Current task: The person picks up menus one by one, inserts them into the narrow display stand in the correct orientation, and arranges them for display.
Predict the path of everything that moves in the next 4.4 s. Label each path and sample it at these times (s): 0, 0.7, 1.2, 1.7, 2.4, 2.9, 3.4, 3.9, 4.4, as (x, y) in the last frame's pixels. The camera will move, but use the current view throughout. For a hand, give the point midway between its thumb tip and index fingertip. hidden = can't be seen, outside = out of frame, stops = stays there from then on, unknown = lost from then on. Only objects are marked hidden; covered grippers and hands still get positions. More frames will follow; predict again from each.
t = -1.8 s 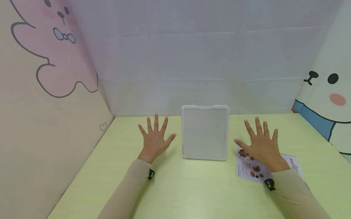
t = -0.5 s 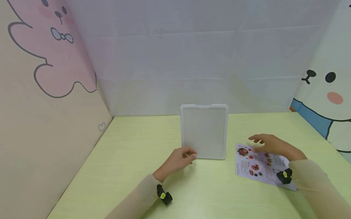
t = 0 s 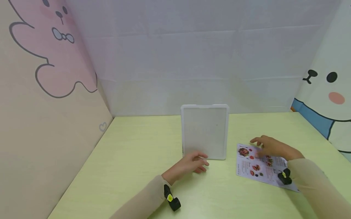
printed special menu sheet: (268, 167) (264, 173) (265, 173) (264, 175) (261, 174) (256, 176) (252, 180) (247, 182) (242, 180)
right hand: (252, 149) (253, 155) (251, 157) (249, 160) (244, 161) (239, 161) (237, 164) (233, 166) (232, 162)

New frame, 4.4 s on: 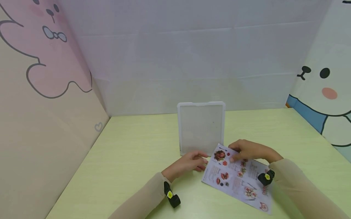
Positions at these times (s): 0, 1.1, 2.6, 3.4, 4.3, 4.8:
printed special menu sheet: (239, 176) (234, 177) (222, 180) (211, 163) (210, 135) (211, 119)
left hand: (206, 159) (209, 156) (203, 163) (191, 153) (188, 138) (187, 125)
right hand: (229, 159) (220, 162) (223, 165) (225, 152) (227, 134) (225, 120)

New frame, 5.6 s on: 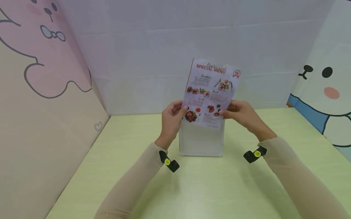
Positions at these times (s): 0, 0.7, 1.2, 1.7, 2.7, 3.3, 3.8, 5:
printed special menu sheet: (210, 95) (207, 79) (204, 73) (204, 70) (204, 71) (204, 71) (203, 72) (207, 78)
left hand: (185, 104) (182, 91) (181, 87) (182, 85) (181, 85) (181, 86) (182, 85) (185, 92)
right hand: (218, 109) (220, 91) (221, 82) (222, 80) (222, 80) (222, 79) (222, 79) (223, 87)

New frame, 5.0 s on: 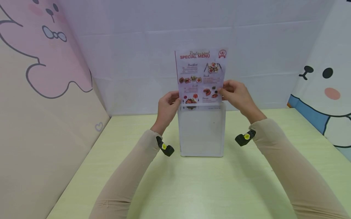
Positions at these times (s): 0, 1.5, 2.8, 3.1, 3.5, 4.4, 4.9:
printed special menu sheet: (202, 81) (202, 85) (200, 92) (200, 92) (201, 93) (201, 98) (201, 100)

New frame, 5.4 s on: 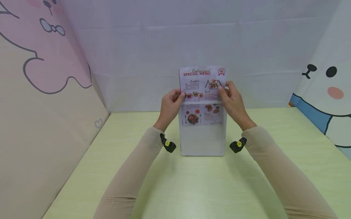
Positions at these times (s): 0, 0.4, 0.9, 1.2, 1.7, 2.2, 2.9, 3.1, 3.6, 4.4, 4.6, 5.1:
printed special menu sheet: (203, 97) (203, 99) (202, 101) (202, 101) (203, 104) (202, 105) (202, 108) (202, 109) (202, 109) (202, 112) (202, 112) (202, 115)

